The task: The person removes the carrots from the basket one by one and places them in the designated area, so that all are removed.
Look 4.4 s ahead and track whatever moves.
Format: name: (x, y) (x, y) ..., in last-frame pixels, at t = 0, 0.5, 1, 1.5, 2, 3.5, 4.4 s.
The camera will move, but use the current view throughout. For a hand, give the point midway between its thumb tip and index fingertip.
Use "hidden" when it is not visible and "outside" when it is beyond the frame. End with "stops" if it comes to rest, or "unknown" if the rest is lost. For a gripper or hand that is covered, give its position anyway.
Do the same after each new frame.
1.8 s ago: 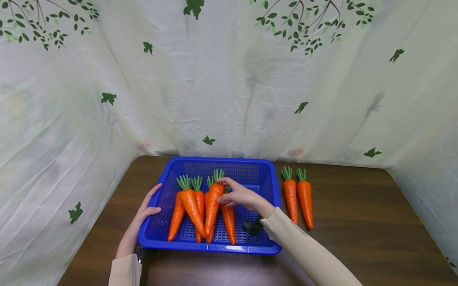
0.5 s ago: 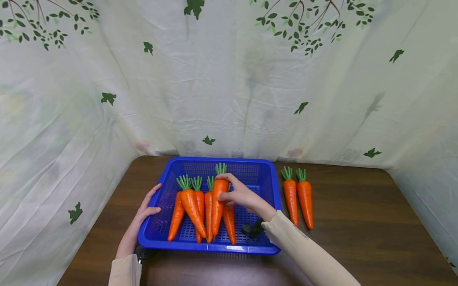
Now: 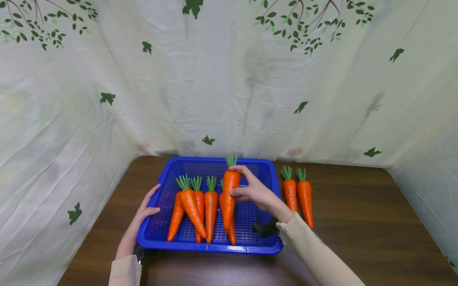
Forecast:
orange carrot with green top: (230, 193) (239, 195) (251, 196) (260, 197) (266, 198) (292, 201) (310, 201)
right hand: (223, 180) (232, 181) (243, 181) (253, 181) (259, 183) (286, 185) (303, 186)

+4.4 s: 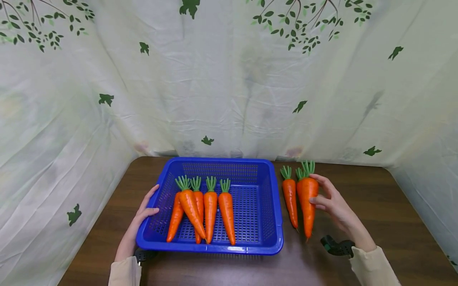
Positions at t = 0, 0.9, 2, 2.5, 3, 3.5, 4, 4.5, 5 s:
orange carrot with green top: (309, 201) (321, 200) (321, 200) (320, 199) stops
right hand: (302, 186) (315, 186) (314, 187) (311, 186) (309, 187) (310, 185) (313, 184) (306, 176) (291, 174)

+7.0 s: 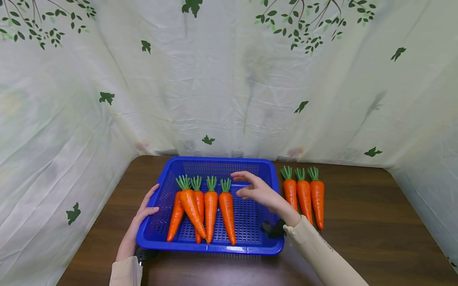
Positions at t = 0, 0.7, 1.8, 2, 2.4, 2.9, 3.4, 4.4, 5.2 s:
orange carrot with green top: (227, 211) (227, 211) (227, 211) (227, 212) (227, 211) (227, 210) (224, 203) (232, 196) (249, 194)
right hand: (228, 183) (222, 191) (216, 199) (215, 202) (214, 203) (215, 201) (213, 194) (220, 183) (239, 180)

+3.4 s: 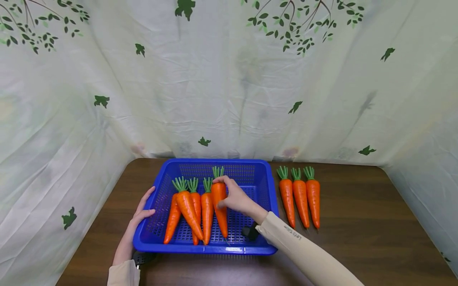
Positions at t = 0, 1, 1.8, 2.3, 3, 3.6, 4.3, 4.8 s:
orange carrot with green top: (220, 203) (228, 197) (245, 195) (254, 195) (274, 195) (287, 197) (300, 196) (309, 196)
right hand: (209, 195) (216, 184) (234, 180) (244, 180) (264, 180) (278, 181) (292, 180) (302, 180)

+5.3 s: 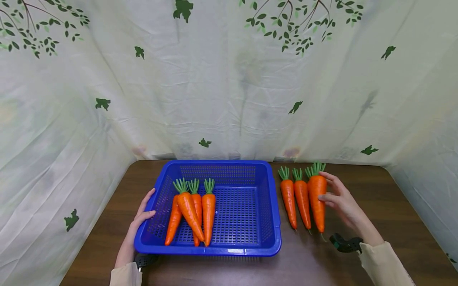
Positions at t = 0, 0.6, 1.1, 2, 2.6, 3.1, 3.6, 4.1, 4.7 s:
orange carrot with green top: (318, 198) (328, 199) stops
right hand: (311, 183) (321, 185) (324, 186) (321, 190) (320, 188) (322, 186) (322, 178) (306, 174) (283, 174)

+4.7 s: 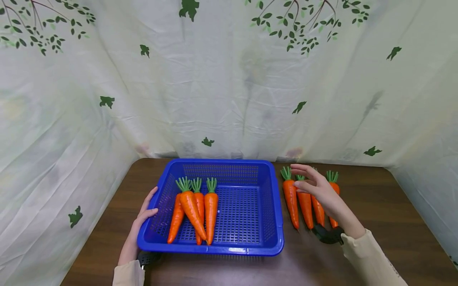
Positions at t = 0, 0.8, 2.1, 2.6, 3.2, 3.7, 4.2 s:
right hand: (286, 174) (251, 177) (214, 189) (202, 194) (194, 200) (188, 206) (184, 204)

